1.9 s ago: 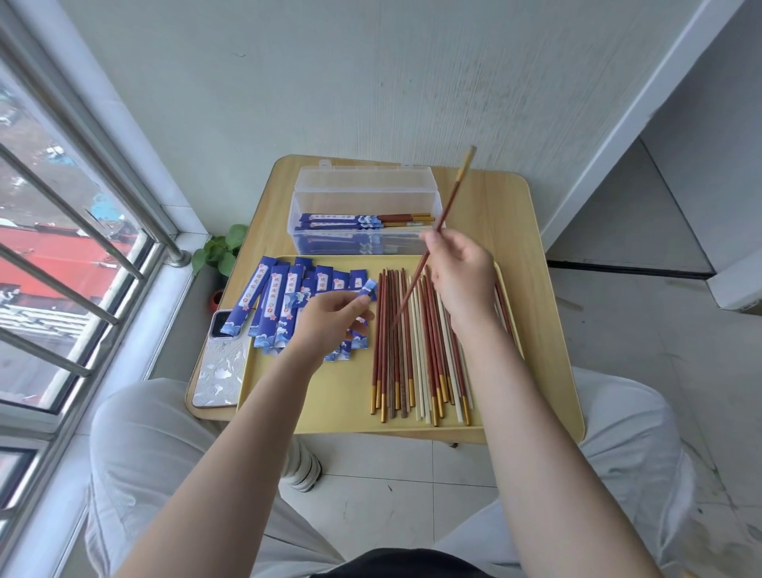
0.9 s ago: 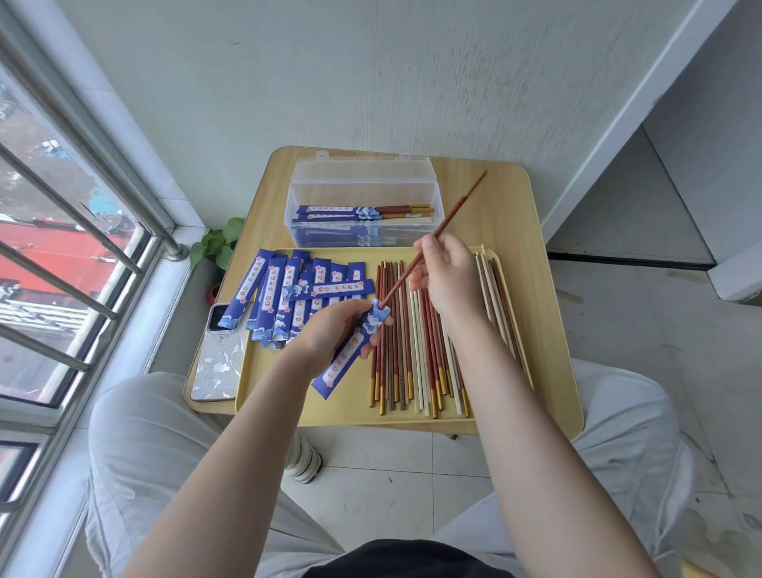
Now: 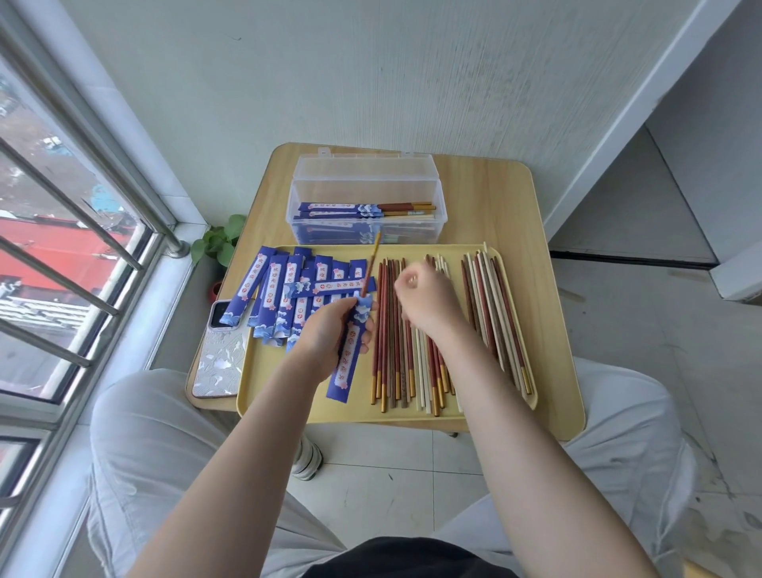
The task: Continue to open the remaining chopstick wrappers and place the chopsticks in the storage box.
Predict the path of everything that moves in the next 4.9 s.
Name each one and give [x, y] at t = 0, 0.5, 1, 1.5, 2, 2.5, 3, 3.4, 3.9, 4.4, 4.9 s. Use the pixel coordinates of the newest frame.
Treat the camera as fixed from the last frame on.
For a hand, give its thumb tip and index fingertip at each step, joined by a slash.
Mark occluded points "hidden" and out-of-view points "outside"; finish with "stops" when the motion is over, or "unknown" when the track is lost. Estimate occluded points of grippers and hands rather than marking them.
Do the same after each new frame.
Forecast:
blue paper chopstick sleeve: [350, 348] [353, 339] [354, 341] [348, 346] [342, 360] [347, 356] [349, 347] [353, 320] [348, 197] [340, 204] [340, 204]
red-brown gold-tipped chopstick: [360, 307] [347, 294] [349, 297] [352, 302] [355, 309] [365, 306] [369, 299] [375, 273] [391, 192] [373, 204] [373, 204]
red-brown gold-tipped chopstick: [377, 334] [380, 331] [388, 327] [404, 292] [444, 222] [436, 231] [387, 271] [379, 272] [393, 194] [374, 207] [374, 207]
left hand: [358, 302]/[379, 312] [348, 296]/[370, 292] [347, 299]/[369, 295] [348, 294]/[370, 306] [369, 294]/[367, 321] [371, 291]/[376, 331] [376, 285]/[376, 319] [383, 259]/[381, 290] [380, 180]/[366, 169] [356, 218]/[345, 214] [355, 209]/[340, 211]
right hand: [402, 276]/[401, 279] [374, 326]/[389, 329] [379, 325]/[392, 331] [407, 291]/[390, 280] [438, 209]/[418, 230] [433, 214]/[421, 238] [420, 218]/[433, 188] [415, 209]/[415, 209] [458, 178]/[456, 177] [445, 183]/[439, 181] [416, 199]/[413, 205]

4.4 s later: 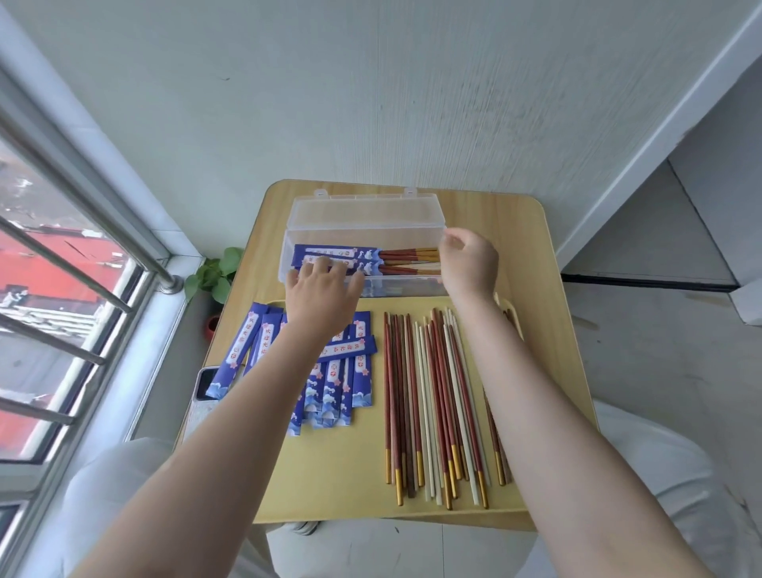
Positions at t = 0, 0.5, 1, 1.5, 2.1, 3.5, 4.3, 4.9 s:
blue paper chopstick sleeve: [338, 349] [338, 349] [350, 345] [350, 332] [360, 346] [344, 407] [362, 435] [346, 426]
red-brown gold-tipped chopstick: [395, 408] [395, 408] [392, 405] [399, 367] [433, 347] [426, 350] [388, 385] [344, 377]
left hand: [355, 273]/[343, 265] [354, 264]/[338, 263] [334, 346]/[345, 325] [348, 310]/[358, 316] [347, 336]/[307, 312] [371, 378]/[373, 402] [392, 376]/[393, 396] [351, 381]/[353, 380]
right hand: [453, 236]/[446, 231] [421, 256]/[418, 261] [393, 376]/[398, 381] [393, 347]/[397, 361] [411, 340]/[408, 350] [398, 347]/[397, 350] [429, 319]/[429, 292] [388, 391]/[399, 386]

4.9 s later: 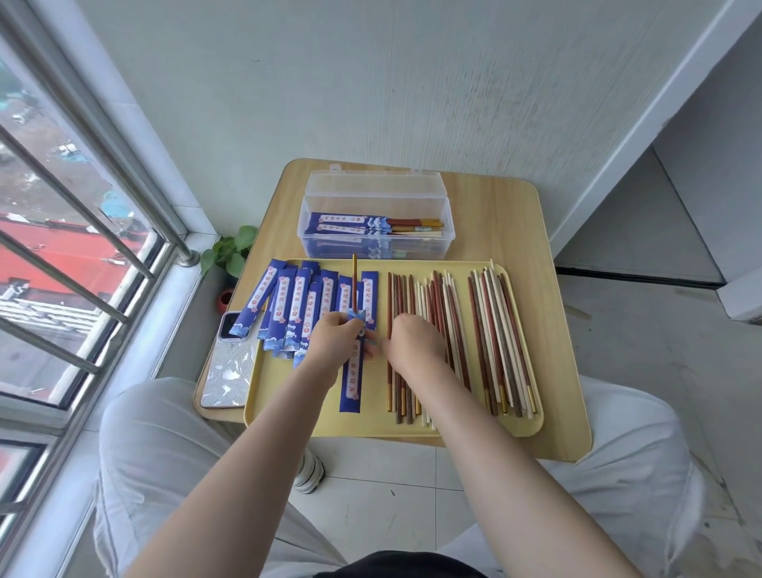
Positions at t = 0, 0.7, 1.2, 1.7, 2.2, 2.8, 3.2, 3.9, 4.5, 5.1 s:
blue paper chopstick sleeve: [354, 361] [356, 358] [357, 365] [360, 358] [359, 351] [365, 219] [350, 219] stops
blue paper chopstick sleeve: [369, 305] [369, 305] [369, 305] [369, 305] [369, 305] [369, 305] [369, 305] [369, 305] [369, 305] [377, 284]
red-brown gold-tipped chopstick: [354, 319] [363, 312] [376, 320] [382, 310] [381, 308] [401, 214] [381, 217] stops
red-brown gold-tipped chopstick: [389, 342] [411, 289] [449, 240] [400, 287] [385, 308] [403, 217] [383, 221] stops
left hand: [359, 324]/[361, 324] [368, 319]/[368, 327] [376, 327]/[379, 330] [381, 318]/[384, 323] [378, 312]/[384, 320] [377, 221]/[367, 194] [363, 227]/[352, 210] [340, 222]/[335, 237] [324, 290]/[314, 287] [332, 309]/[324, 289]
right hand: [391, 338]/[401, 335] [413, 290]/[401, 283] [451, 235]/[439, 245] [399, 283]/[396, 293] [433, 251]/[424, 239] [472, 205]/[468, 205] [452, 204]/[445, 202] [379, 238]/[402, 252] [377, 312]/[382, 317] [386, 295]/[393, 309]

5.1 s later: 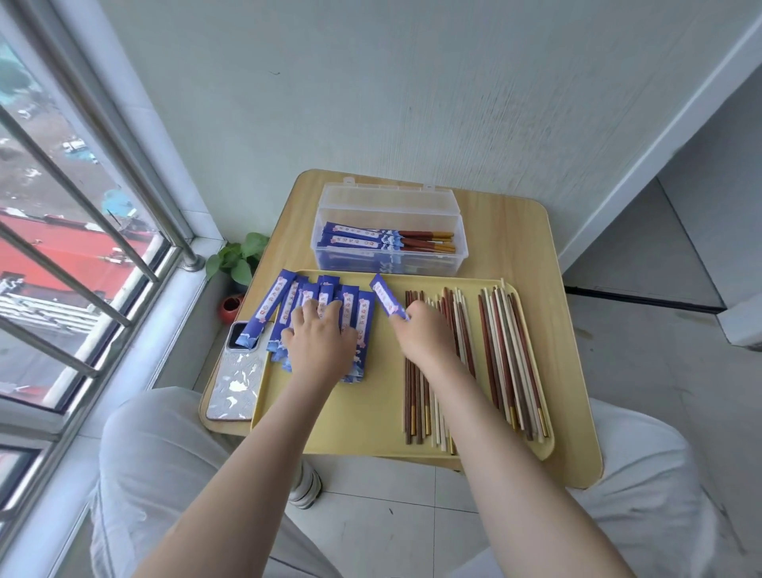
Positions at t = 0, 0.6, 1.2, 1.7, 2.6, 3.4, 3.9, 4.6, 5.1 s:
blue paper chopstick sleeve: [392, 300] [386, 297] [401, 332] [366, 353] [377, 372] [344, 315] [376, 331] [362, 358] [366, 371]
red-brown gold-tipped chopstick: hidden [427, 366] [427, 366] [427, 366] [420, 353] [448, 310] [426, 321] [358, 312] [372, 324]
left hand: [343, 323]/[334, 302] [386, 288]/[396, 295] [390, 302]/[385, 272] [381, 326]/[388, 332] [387, 326]/[397, 346] [364, 312]/[365, 302] [399, 320]/[401, 318] [365, 314]/[371, 320] [378, 325]/[373, 327]
right hand: [397, 311]/[404, 326] [419, 310]/[407, 309] [409, 326]/[405, 319] [429, 342]/[437, 356] [408, 344]/[424, 355] [466, 306]/[445, 301] [424, 314]/[419, 300] [411, 357]/[410, 364] [410, 354]/[416, 355]

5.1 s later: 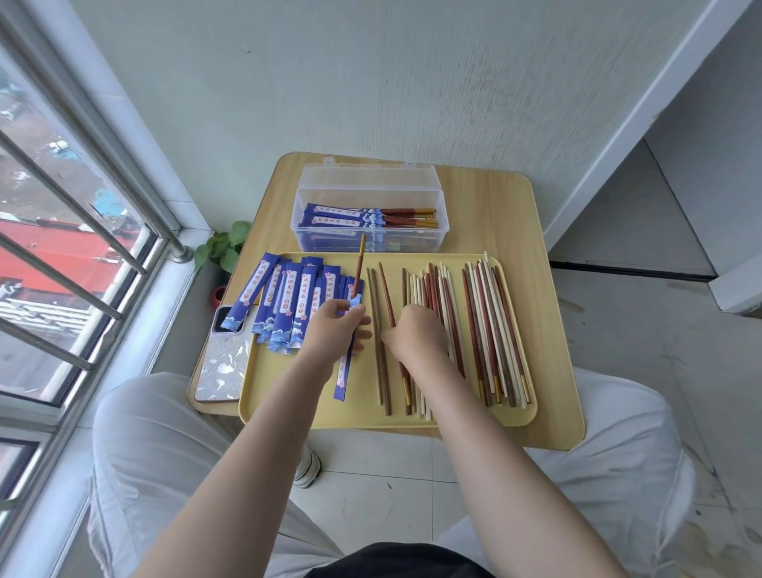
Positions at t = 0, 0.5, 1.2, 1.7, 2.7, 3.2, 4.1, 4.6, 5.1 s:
blue paper chopstick sleeve: [348, 346] [348, 354] [356, 348] [349, 334] [348, 211] stops
blue paper chopstick sleeve: [350, 305] [350, 305] [350, 305] [350, 305] [350, 305] [350, 305] [350, 305] [348, 316] [363, 296]
red-brown gold-tipped chopstick: [354, 300] [359, 304] [373, 302] [371, 303] [379, 208] stops
red-brown gold-tipped chopstick: [394, 334] [417, 248] [417, 251] [377, 304] [380, 212] stops
left hand: [360, 302]/[357, 305] [373, 314]/[368, 316] [393, 314]/[380, 324] [396, 307]/[378, 321] [376, 227]/[352, 198] [381, 233]/[346, 219] [342, 250]/[337, 242] [325, 304]/[337, 296] [351, 303]/[350, 270]
right hand: [394, 329]/[400, 330] [418, 254]/[411, 249] [407, 255]/[403, 258] [427, 243]/[415, 231] [444, 201]/[437, 203] [388, 216]/[390, 228] [373, 244]/[377, 246] [341, 333]/[360, 326] [382, 293]/[385, 293]

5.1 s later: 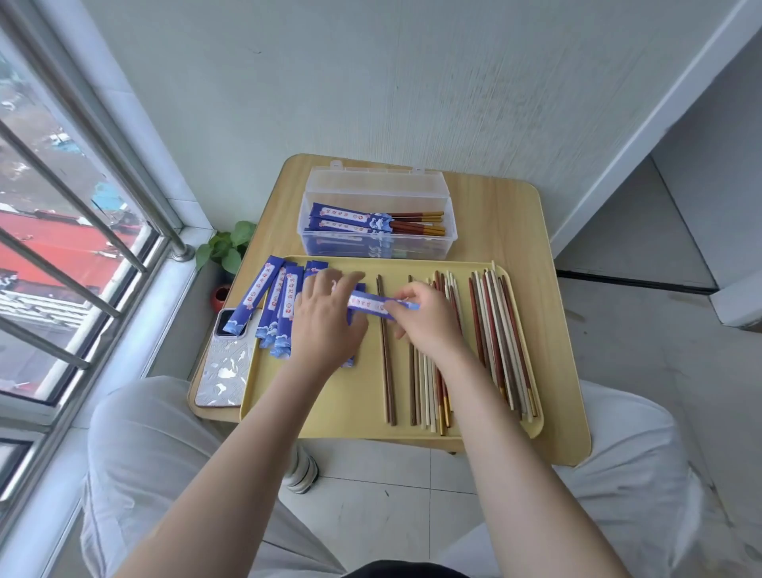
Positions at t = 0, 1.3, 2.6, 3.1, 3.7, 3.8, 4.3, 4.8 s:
blue paper chopstick sleeve: [373, 305] [384, 344] [384, 380] [392, 386] [386, 383] [388, 383] [388, 381] [384, 389]
red-brown gold-tipped chopstick: [435, 354] [432, 344] [457, 262] [412, 335] [392, 332] [392, 331] [385, 331] [394, 335]
red-brown gold-tipped chopstick: hidden hidden [433, 344] [433, 344] [431, 340] [428, 340] [434, 310] [452, 262]
left hand: [357, 310]/[357, 277] [391, 324]/[398, 342] [393, 324]/[391, 362] [402, 330]/[406, 368] [391, 334]/[394, 338] [392, 335]/[394, 338] [388, 335]/[390, 339] [398, 344]/[393, 345]
right hand: [389, 301]/[393, 301] [425, 334]/[436, 337] [438, 268]/[430, 284] [430, 276]/[456, 236] [439, 348]/[437, 347] [434, 349]/[434, 347] [424, 303]/[426, 281] [440, 252]/[430, 260]

